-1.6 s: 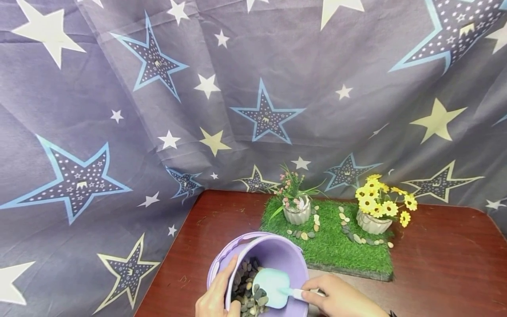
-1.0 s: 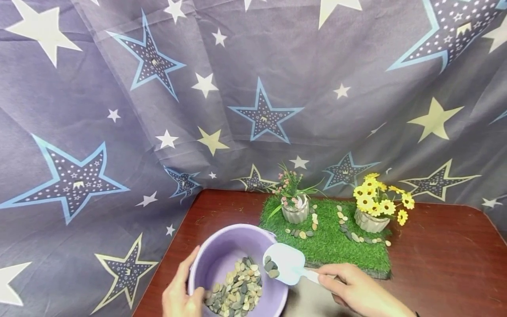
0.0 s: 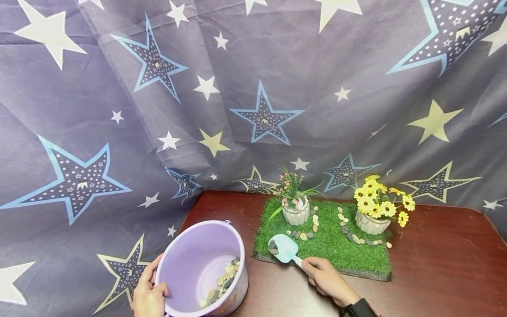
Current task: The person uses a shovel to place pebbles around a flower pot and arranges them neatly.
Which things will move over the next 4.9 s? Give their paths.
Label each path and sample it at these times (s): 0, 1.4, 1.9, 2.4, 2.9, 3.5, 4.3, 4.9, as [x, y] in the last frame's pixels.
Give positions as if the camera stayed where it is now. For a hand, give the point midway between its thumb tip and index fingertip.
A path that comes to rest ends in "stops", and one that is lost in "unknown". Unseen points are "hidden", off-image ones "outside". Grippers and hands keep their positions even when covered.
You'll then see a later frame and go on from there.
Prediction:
light blue toy shovel: [288, 252] [288, 245] [289, 242] [288, 240] [285, 243] [275, 239] [276, 231] [274, 234]
scoop of dark gray pebbles: [273, 247] [279, 237] [282, 234] [281, 234] [279, 234] [271, 230] hidden hidden
right hand: [290, 264] [287, 255] [290, 251] [290, 251] [286, 253] [274, 249] stops

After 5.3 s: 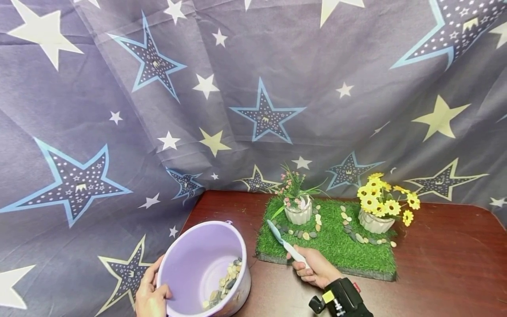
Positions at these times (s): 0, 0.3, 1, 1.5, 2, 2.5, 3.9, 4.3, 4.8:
purple plastic bucket: [204, 271] [204, 271] [222, 273] [248, 281] [251, 281] [252, 282] [247, 280] stops
light blue toy shovel: [280, 239] [283, 239] [258, 253] [256, 262] [261, 273] [259, 295] [267, 273] [267, 277] [269, 279]
left hand: [160, 272] [160, 272] [174, 270] [207, 278] [216, 282] [215, 280] [205, 276] stops
right hand: [281, 250] [284, 250] [269, 270] [259, 271] [264, 280] [270, 300] [273, 279] [273, 282] [273, 284]

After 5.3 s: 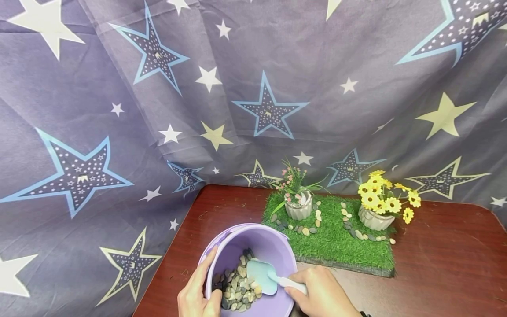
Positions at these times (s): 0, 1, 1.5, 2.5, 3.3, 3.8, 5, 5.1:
purple plastic bucket: [248, 274] [212, 265] [206, 261] stops
light blue toy shovel: [269, 277] [289, 246] [289, 242] [266, 218] [267, 215] [269, 215] [281, 216] [280, 216]
scoop of beige pebbles: [255, 285] [269, 245] [272, 240] [257, 213] [270, 210] hidden hidden hidden
left hand: [207, 268] [167, 259] [162, 259] stops
right hand: [274, 285] [301, 262] [292, 256] [262, 235] [258, 230] [256, 228] [268, 224] [268, 224]

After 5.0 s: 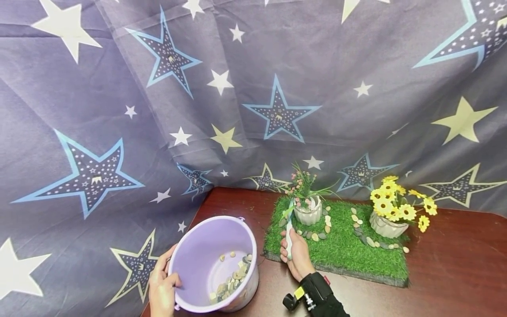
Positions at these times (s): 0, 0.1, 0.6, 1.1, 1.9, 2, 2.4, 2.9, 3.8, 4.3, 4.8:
purple plastic bucket: [214, 265] [214, 265] [213, 265] [213, 265] [240, 270] [249, 273] [257, 276] [258, 277] [235, 270] [212, 266] [212, 266]
light blue toy shovel: [290, 220] [289, 220] [290, 220] [290, 223] [259, 248] [259, 252] [266, 265] [273, 284] [283, 247] [297, 242] [279, 224]
small scoop of gray pebbles: hidden hidden hidden hidden hidden hidden hidden hidden [263, 246] [280, 238] [268, 218]
left hand: [171, 262] [171, 262] [171, 262] [171, 262] [193, 263] [203, 265] [221, 271] [225, 271] [188, 262] [168, 265] [168, 264]
right hand: [277, 228] [277, 228] [278, 230] [277, 234] [270, 267] [271, 268] [271, 275] [280, 293] [296, 268] [302, 261] [281, 239]

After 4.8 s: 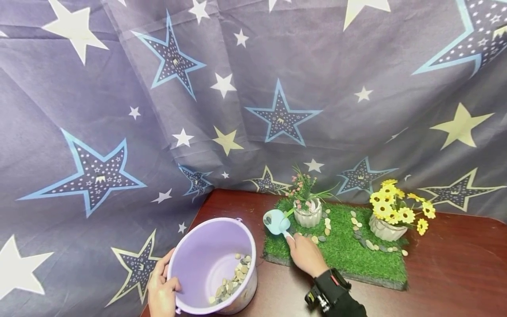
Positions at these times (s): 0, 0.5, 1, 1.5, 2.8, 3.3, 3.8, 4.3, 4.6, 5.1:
purple plastic bucket: [212, 267] [213, 267] [213, 267] [213, 266] [214, 266] [212, 266] [212, 265] [212, 265] [214, 258] [218, 243]
light blue toy shovel: [280, 225] [279, 216] [280, 214] [283, 213] [280, 214] [260, 217] [239, 246] [255, 241] [299, 228] [442, 214]
small scoop of gray pebbles: [269, 219] [272, 210] [281, 209] hidden hidden hidden hidden hidden hidden hidden
left hand: [169, 265] [169, 266] [169, 265] [170, 265] [171, 265] [171, 265] [171, 265] [171, 264] [172, 257] [178, 243]
right hand: [281, 241] [276, 231] [274, 228] [275, 221] [270, 221] [259, 241] [256, 259] [272, 257] [310, 251] [443, 246]

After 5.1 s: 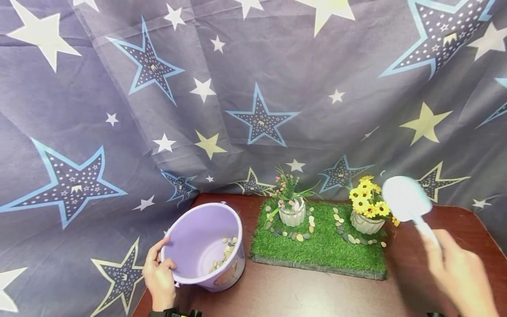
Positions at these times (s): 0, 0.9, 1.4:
purple plastic bucket: [204, 247] [208, 222] [209, 219]
light blue toy shovel: [412, 206] [427, 227] [419, 238]
left hand: [163, 249] [172, 226] [173, 223]
right hand: [414, 235] [426, 247] [419, 256]

